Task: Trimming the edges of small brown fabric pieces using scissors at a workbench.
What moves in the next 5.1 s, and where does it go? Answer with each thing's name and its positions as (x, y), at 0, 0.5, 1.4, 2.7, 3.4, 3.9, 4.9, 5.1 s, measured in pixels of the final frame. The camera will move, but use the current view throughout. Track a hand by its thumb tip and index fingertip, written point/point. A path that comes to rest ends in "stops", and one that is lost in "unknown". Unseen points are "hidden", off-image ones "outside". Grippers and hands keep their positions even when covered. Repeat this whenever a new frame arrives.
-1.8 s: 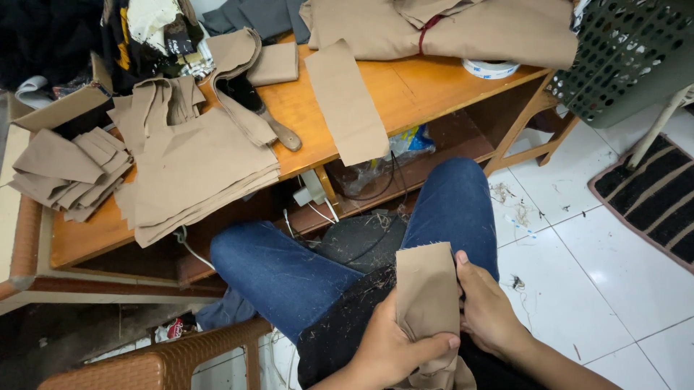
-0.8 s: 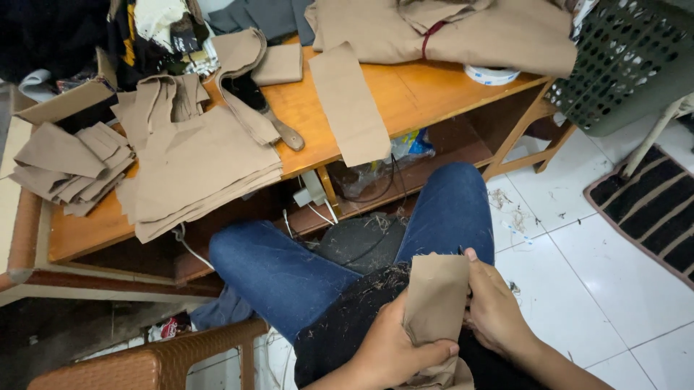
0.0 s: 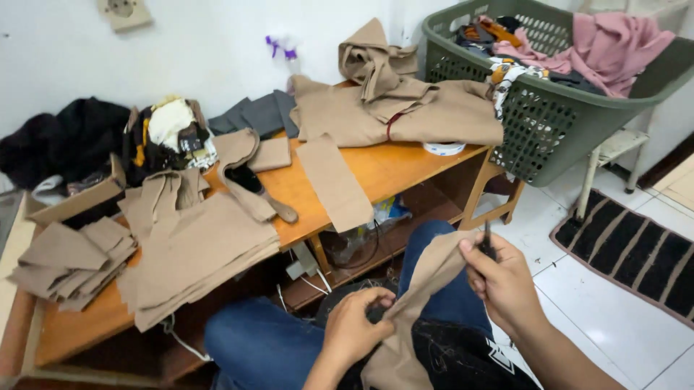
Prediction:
brown fabric strip: (414, 299) (386, 276) (388, 293) (394, 293) (416, 309) (417, 307) (396, 315) (398, 315)
small black scissors: (487, 247) (499, 244) (476, 304) (476, 301) (500, 280) (490, 293) (455, 337) (456, 337)
left hand: (387, 327)/(397, 306) (310, 325)/(331, 293) (347, 300)/(347, 285) (406, 287)/(406, 259) (408, 310)/(398, 269) (410, 314)/(386, 281) (421, 313)/(361, 279) (423, 313)/(364, 278)
right hand: (464, 242)/(470, 250) (478, 238)/(485, 241) (454, 300)/(455, 304) (444, 298)/(446, 292) (491, 266)/(472, 281) (467, 284)/(460, 298) (452, 309)/(451, 348) (452, 308)/(453, 347)

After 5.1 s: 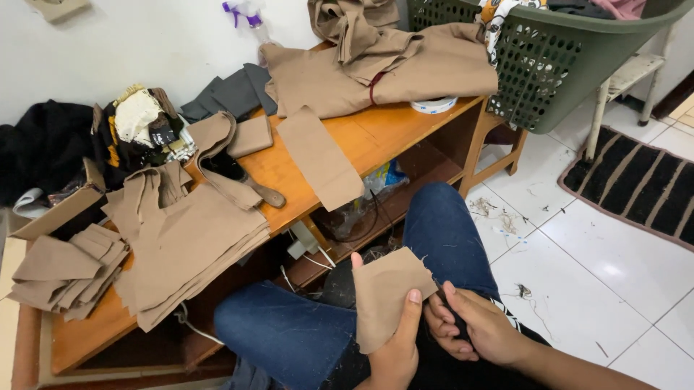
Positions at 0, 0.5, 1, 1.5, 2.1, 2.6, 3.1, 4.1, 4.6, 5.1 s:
brown fabric strip: (388, 296) (388, 296) (391, 295) (394, 296) (395, 294) (392, 292) (384, 298) (391, 294) (397, 295) (405, 295)
left hand: (414, 292)/(350, 260) (414, 292)/(352, 259) (416, 292)/(351, 257) (418, 292)/(355, 259) (420, 292)/(360, 257) (411, 289)/(366, 257) (420, 291)/(375, 255) (418, 294)/(379, 256) (424, 297)/(387, 257) (426, 298)/(391, 258)
right hand: (446, 282)/(450, 321) (445, 281)/(450, 322) (444, 279)/(451, 320) (445, 278)/(452, 319) (445, 277)/(452, 318) (448, 274)/(452, 316) (449, 269)/(457, 315) stops

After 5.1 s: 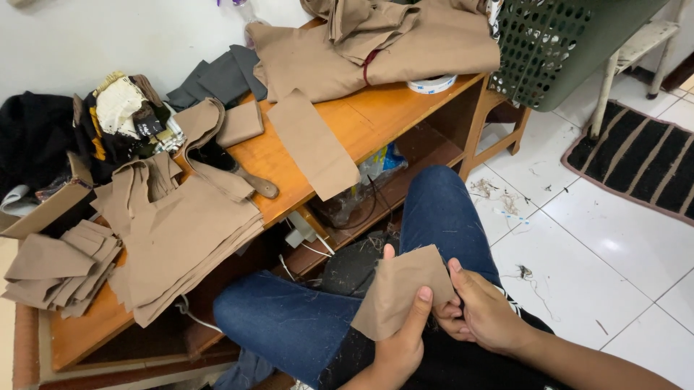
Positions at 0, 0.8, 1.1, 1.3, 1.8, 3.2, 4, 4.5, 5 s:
small black scissors: (459, 296) (462, 291) (462, 292) (462, 294) (460, 293) (460, 287) (456, 277) (456, 292) (457, 294)
right hand: (452, 258)/(457, 305) (455, 257)/(460, 308) (453, 258)/(455, 309) (453, 256)/(459, 310) (454, 256)/(454, 309) (456, 253)/(424, 294) (457, 253)/(449, 297) (450, 259)/(453, 306) (449, 258)/(454, 304)

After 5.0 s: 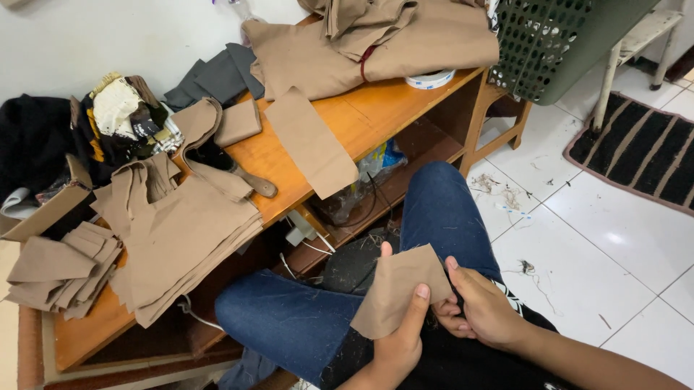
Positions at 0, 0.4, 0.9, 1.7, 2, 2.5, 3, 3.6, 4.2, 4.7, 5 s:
left hand: (421, 290)/(381, 248) (422, 290)/(385, 248) (420, 289)/(383, 247) (422, 289)/(386, 247) (421, 288)/(385, 248) (422, 288)/(389, 247) (425, 290)/(390, 248) (427, 291)/(393, 247) (414, 282)/(384, 245) (428, 289)/(396, 243) (432, 291)/(399, 246)

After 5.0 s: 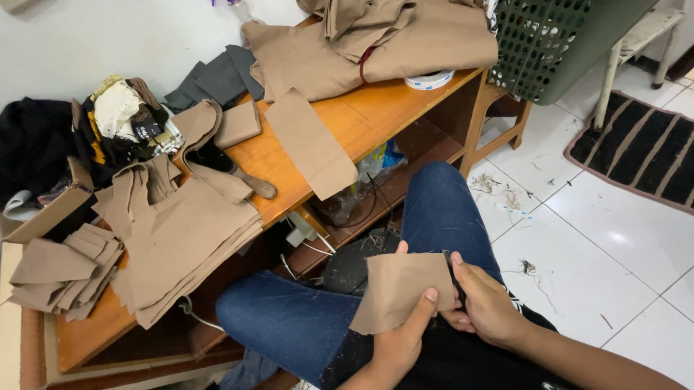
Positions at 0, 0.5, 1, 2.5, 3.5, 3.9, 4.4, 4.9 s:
brown fabric strip: (402, 289) (401, 291) (403, 292) (308, 200) (310, 208) (308, 205) (307, 201) (307, 198)
small black scissors: (459, 288) (459, 286) (457, 277) (380, 240) (408, 272) (405, 267) stops
left hand: (431, 292)/(399, 246) (434, 293)/(401, 247) (436, 296)/(400, 246) (248, 189)/(257, 204) (371, 250)/(357, 233) (367, 244)/(343, 228) stops
right hand: (454, 253)/(455, 298) (454, 253)/(453, 300) (456, 247)/(457, 293) (360, 234)/(364, 244) (394, 248)/(397, 275) (395, 246)/(401, 274) stops

